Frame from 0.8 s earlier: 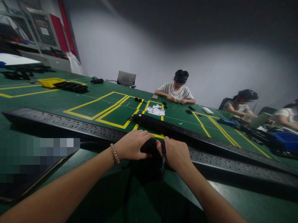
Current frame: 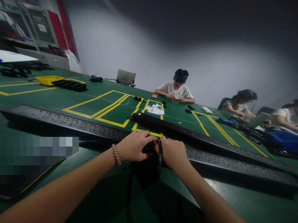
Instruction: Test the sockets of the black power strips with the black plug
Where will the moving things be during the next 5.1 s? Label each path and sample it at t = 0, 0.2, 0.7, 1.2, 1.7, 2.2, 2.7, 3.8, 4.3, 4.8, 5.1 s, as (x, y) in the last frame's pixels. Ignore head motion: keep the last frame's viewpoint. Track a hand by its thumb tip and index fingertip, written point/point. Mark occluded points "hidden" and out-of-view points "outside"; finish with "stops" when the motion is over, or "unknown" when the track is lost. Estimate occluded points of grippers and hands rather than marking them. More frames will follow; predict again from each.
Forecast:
black plug with cable: (160, 146) (160, 146) (160, 146) (160, 146) (160, 145) (176, 136) (174, 142) (161, 145) stops
long black power strip: (141, 143) (141, 144) (142, 143) (143, 143) (143, 143) (144, 143) (138, 141) (134, 141) stops
left hand: (150, 154)/(157, 141) (150, 153)/(157, 141) (151, 153)/(156, 143) (151, 153)/(155, 145) (151, 152)/(155, 144) (152, 154)/(157, 142) (145, 151)/(153, 134) (152, 154)/(156, 141) stops
right hand: (157, 142)/(163, 145) (157, 143)/(163, 144) (158, 143)/(163, 144) (157, 143)/(163, 144) (158, 141)/(162, 144) (170, 129)/(172, 136) (169, 135)/(170, 141) (158, 141)/(163, 144) (159, 143)/(163, 144) stops

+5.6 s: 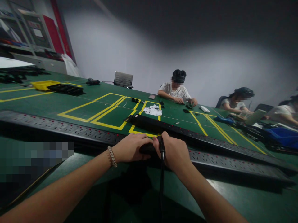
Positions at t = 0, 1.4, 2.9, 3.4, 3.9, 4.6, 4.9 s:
black plug with cable: (161, 143) (163, 146) (160, 147) (160, 148) (160, 148) (162, 147) (168, 144)
long black power strip: (130, 144) (121, 143) stops
left hand: (148, 157)/(153, 145) (142, 155)/(150, 140) (144, 158)/(153, 144) (145, 158)/(152, 146) stops
right hand: (155, 139)/(162, 141) (158, 140)/(163, 143) (157, 141)/(163, 146) (155, 143)/(161, 145) (156, 143)/(161, 146) (157, 142)/(162, 145) (162, 137)/(166, 142)

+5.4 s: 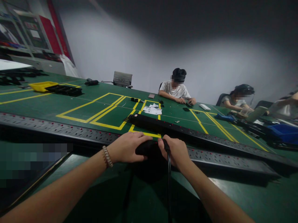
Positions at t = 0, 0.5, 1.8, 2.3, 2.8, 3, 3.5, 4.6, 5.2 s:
black plug with cable: (166, 145) (160, 147) (164, 143) (169, 143) (163, 146) (163, 147) (163, 148) (171, 142) (165, 146)
long black power strip: (112, 141) (111, 142) (111, 142) (104, 140) (102, 140) (102, 140) (102, 140) (103, 139) (94, 138)
left hand: (144, 156)/(151, 139) (148, 156)/(154, 144) (149, 156)/(154, 142) (140, 152)/(150, 135) (148, 157)/(156, 142) (149, 158)/(156, 143) (150, 158)/(156, 144) (148, 157)/(157, 142) (146, 155)/(154, 137)
right hand: (160, 139)/(164, 143) (156, 142)/(161, 145) (158, 137)/(164, 140) (163, 137)/(168, 141) (159, 141)/(164, 143) (158, 142)/(163, 144) (159, 142)/(163, 145) (165, 135)/(169, 140) (160, 140)/(165, 144)

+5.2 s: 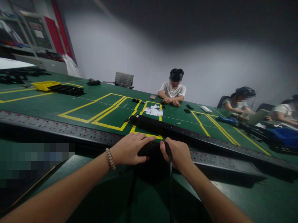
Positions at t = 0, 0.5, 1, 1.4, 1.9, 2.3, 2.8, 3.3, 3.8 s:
black plug with cable: (167, 148) (164, 149) (165, 150) (164, 150) (165, 149) (175, 144) (175, 144) (166, 147) (163, 148)
long black power strip: (97, 139) (96, 139) (95, 139) (97, 139) (97, 139) (96, 139) (89, 136) (86, 137) (85, 137)
left hand: (148, 157)/(156, 139) (148, 157)/(156, 140) (152, 159)/(158, 145) (152, 159)/(158, 146) (153, 159)/(159, 145) (153, 159)/(160, 143) (143, 156)/(148, 138) (149, 158)/(155, 142) (149, 157)/(156, 142)
right hand: (162, 142)/(166, 146) (161, 144)/(165, 148) (161, 145)/(166, 148) (161, 145)/(166, 148) (162, 143)/(167, 146) (169, 136)/(172, 142) (169, 137)/(171, 144) (161, 141)/(165, 145) (160, 142)/(165, 145)

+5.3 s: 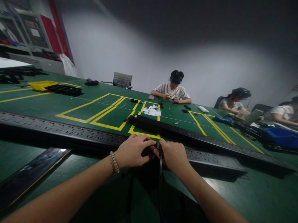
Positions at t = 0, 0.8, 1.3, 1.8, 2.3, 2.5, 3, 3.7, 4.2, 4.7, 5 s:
black plug with cable: (160, 149) (161, 149) (176, 140) (167, 146) (162, 148) (161, 149) (159, 150) (159, 150) (161, 147) (176, 141) (170, 145)
long black power strip: (83, 137) (86, 136) (86, 136) (78, 135) (76, 136) (76, 136) (74, 137) (77, 136) (76, 136) (77, 135) (72, 134)
left hand: (152, 155)/(156, 144) (152, 156)/(156, 145) (150, 156)/(156, 143) (144, 157)/(152, 140) (145, 157)/(154, 141) (146, 157)/(154, 142) (147, 158)/(155, 144) (147, 158)/(154, 146) (148, 158)/(153, 147) (145, 158)/(154, 143) (141, 155)/(148, 138)
right hand: (156, 147)/(162, 146) (158, 143)/(164, 146) (168, 132)/(172, 138) (161, 140)/(164, 144) (157, 143)/(162, 146) (156, 144)/(161, 147) (156, 146)/(161, 148) (156, 148)/(161, 148) (156, 143)/(162, 145) (169, 133)/(170, 142) (163, 138)/(165, 145)

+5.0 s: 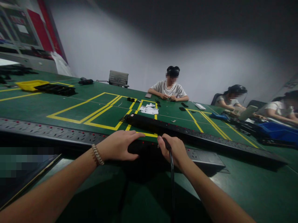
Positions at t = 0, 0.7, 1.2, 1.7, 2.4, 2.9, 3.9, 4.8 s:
black plug with cable: (166, 144) (158, 146) (158, 146) (160, 147) (156, 148) (156, 149) (156, 149) (167, 142)
long black power strip: (60, 136) (56, 136) (55, 136) (54, 136) (54, 136) (53, 137) (57, 136) (58, 136)
left hand: (136, 154)/(144, 136) (140, 157)/(150, 141) (142, 157)/(150, 141) (140, 157)/(149, 141) (142, 158)/(149, 142) (144, 158)/(151, 142) (144, 158)/(151, 146) (142, 158)/(150, 139)
right hand: (159, 137)/(161, 143) (154, 141)/(159, 144) (153, 142)/(159, 144) (154, 140)/(160, 145) (152, 143)/(158, 145) (153, 145)/(157, 146) (153, 146)/(159, 147) (159, 136)/(166, 139)

